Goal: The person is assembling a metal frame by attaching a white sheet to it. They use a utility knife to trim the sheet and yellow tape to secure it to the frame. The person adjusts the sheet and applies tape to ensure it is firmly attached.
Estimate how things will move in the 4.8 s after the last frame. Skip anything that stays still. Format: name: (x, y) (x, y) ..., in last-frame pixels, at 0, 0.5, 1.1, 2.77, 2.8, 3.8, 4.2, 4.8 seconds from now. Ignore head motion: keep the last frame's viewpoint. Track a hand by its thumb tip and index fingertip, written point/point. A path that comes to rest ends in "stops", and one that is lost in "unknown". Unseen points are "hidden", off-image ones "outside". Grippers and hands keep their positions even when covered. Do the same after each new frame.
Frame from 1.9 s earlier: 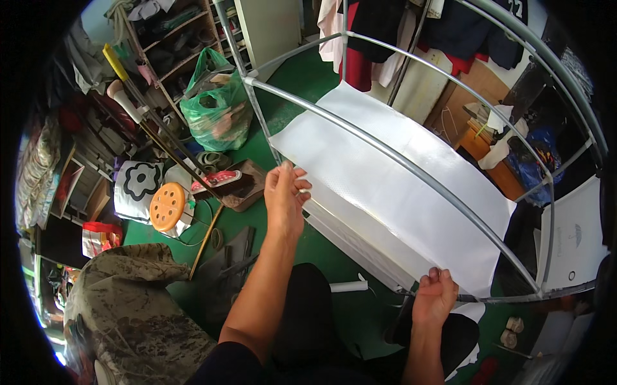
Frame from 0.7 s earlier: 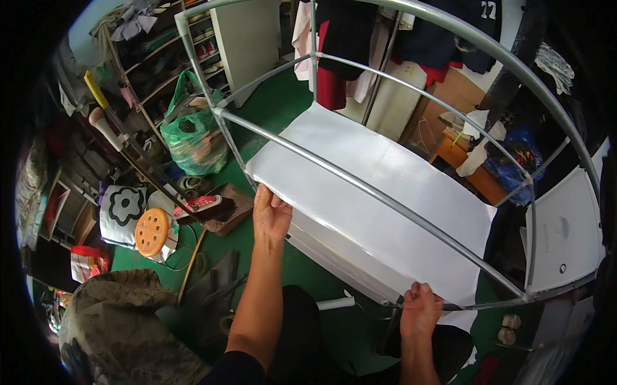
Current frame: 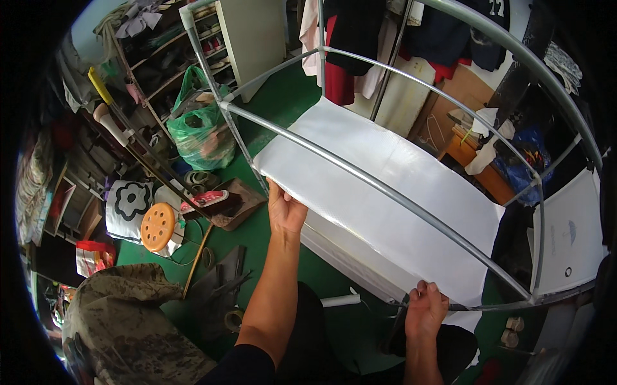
white textured sheet: (384, 193) (382, 189) (407, 206) (427, 210) (427, 210) (433, 241) (397, 262) (375, 257)
left hand: (268, 174)/(279, 174) (262, 183)/(272, 185) (258, 169)/(267, 171) (276, 184)/(270, 164) (303, 198)/(294, 170) (413, 315)/(406, 284) (357, 344)/(336, 316) (307, 372)/(299, 351)
right hand: (431, 285)/(436, 285) (430, 283)/(432, 285) (422, 282)/(425, 274) (454, 291)/(451, 285) (453, 290)/(450, 285) (414, 296)/(407, 302) (368, 330)/(360, 333) (420, 311)/(420, 309)

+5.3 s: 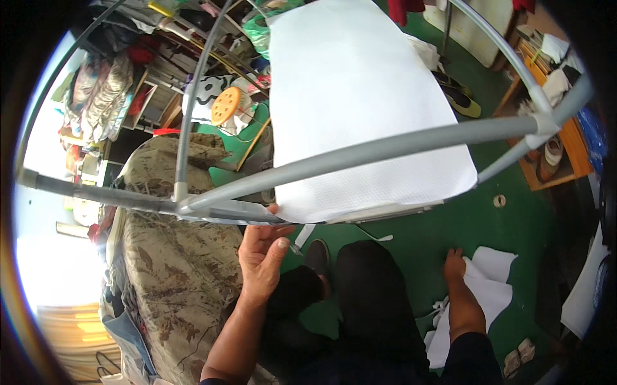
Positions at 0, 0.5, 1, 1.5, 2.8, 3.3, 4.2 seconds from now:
white textured sheet: (357, 106) (349, 100) (329, 100) (329, 100) (341, 106) (346, 107) (347, 108)
black utility knife blade: hidden hidden (445, 241) (369, 259) (300, 234) (298, 239) (273, 228)
left hand: (285, 239)/(272, 208) (290, 228)/(278, 204) (297, 228)/(291, 207) (302, 221)/(294, 205) (289, 221)/(282, 206) (287, 223)/(277, 204) (284, 225)/(273, 208)
right hand: (447, 261)/(451, 253) (451, 259)/(452, 256) (450, 239)/(449, 240) (371, 267)/(377, 260) (315, 246)/(325, 228) (317, 238)/(321, 236) (297, 235)/(304, 240)

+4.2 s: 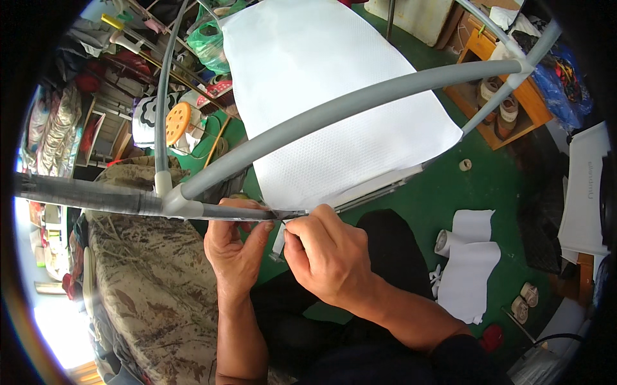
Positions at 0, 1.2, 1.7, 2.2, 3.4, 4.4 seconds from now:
white textured sheet: (323, 87) (326, 89) (327, 87) (324, 86) (319, 93) (269, 93)
black utility knife blade: (279, 218) (311, 248) (308, 238) (306, 229) (299, 219) (309, 180)
left hand: (269, 227)/(255, 210) (269, 223)/(254, 208) (269, 223)/(259, 207) (271, 228)/(257, 209) (279, 222)/(260, 204) (324, 264)/(271, 215)
right hand: (290, 232)/(301, 235) (311, 253)/(320, 248) (294, 243)/(304, 239) (315, 240)/(323, 239) (308, 235)/(317, 233) (323, 174)/(328, 167)

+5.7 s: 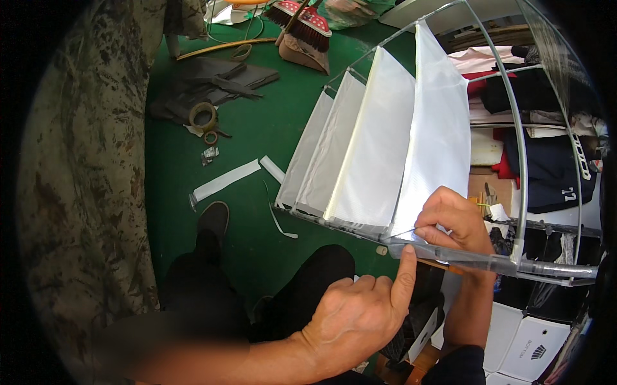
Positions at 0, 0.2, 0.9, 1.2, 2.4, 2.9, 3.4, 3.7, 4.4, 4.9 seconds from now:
white textured sheet: (439, 135) (443, 140) (464, 167) (461, 181) (443, 180) (441, 180) (442, 181) (442, 182) (439, 176) (478, 212)
black utility knife blade: (407, 232) (399, 234) (391, 259) (375, 261) (365, 233) (356, 237) (367, 245) (366, 249) (398, 275) (439, 276)
left hand: (390, 311)/(402, 250) (393, 308)/(405, 251) (368, 251)/(388, 222) (362, 245)/(374, 224) (354, 229)/(361, 224) (354, 232)/(361, 220) (351, 233)/(359, 223) (352, 234)/(361, 222) (350, 229)/(364, 208) (424, 273)/(454, 265)
right hand: (416, 234)/(418, 228) (417, 236)/(420, 232) (390, 273)/(384, 263) (373, 276)/(368, 264) (356, 245)/(363, 252) (347, 253)/(356, 256) (362, 263)/(364, 267) (362, 269)/(363, 271) (393, 284)/(396, 289) (432, 282)/(439, 288)

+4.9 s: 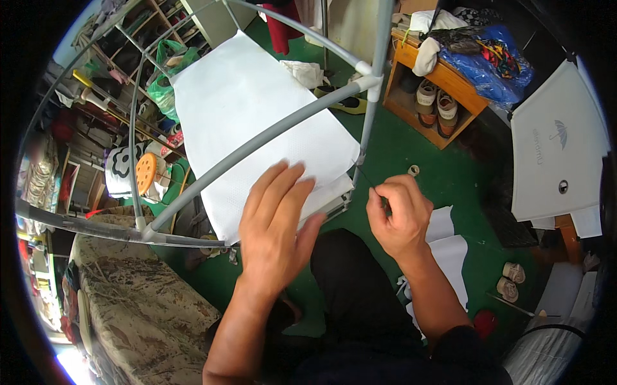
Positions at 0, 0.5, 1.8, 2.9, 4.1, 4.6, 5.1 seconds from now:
black utility knife blade: (368, 182) (373, 175) (358, 164) (371, 169) (362, 151) (370, 155) (379, 165)
left hand: (314, 216)/(310, 183) (348, 197)/(352, 162) (345, 201)/(355, 169) (344, 193)/(352, 168) (360, 204)/(362, 183) stops
right hand: (375, 192)/(381, 193) (386, 188)/(389, 191) (371, 174)/(375, 178) (381, 185)/(390, 185) (380, 158)/(384, 153) (387, 158)/(390, 152) (389, 172)/(395, 170)

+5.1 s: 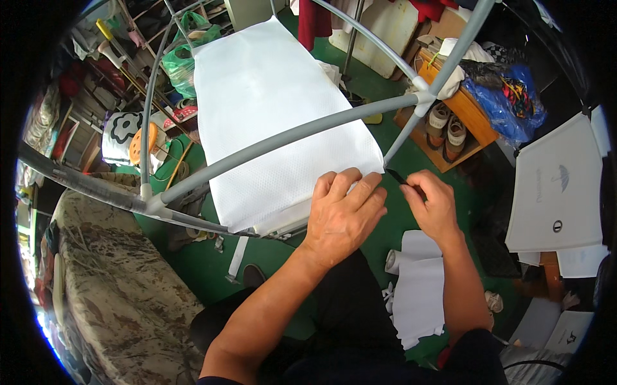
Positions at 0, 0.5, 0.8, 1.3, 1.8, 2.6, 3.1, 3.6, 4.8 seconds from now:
white textured sheet: (278, 120) (273, 117) (267, 119) (261, 123) (262, 124) (263, 123) (269, 119) (280, 109) (273, 107)
black utility knife blade: (397, 177) (410, 152) (387, 153) (387, 154) (390, 153) (384, 195) (381, 212) hidden hidden
left hand: (377, 213)/(382, 194) (377, 213)/(383, 191) (377, 211)/(379, 189) (353, 166)/(363, 147) (354, 167)/(368, 148) (351, 168)/(369, 146) (372, 167)/(379, 150) (376, 173)/(384, 147) (316, 240)/(309, 192)
right hand: (406, 186)/(412, 186) (414, 153)/(411, 147) (407, 151)/(402, 148) (404, 149)/(398, 146) (405, 150)/(401, 148) (418, 147)/(413, 144) (394, 215)/(391, 212) (361, 257)/(361, 254) (366, 167)/(374, 152)

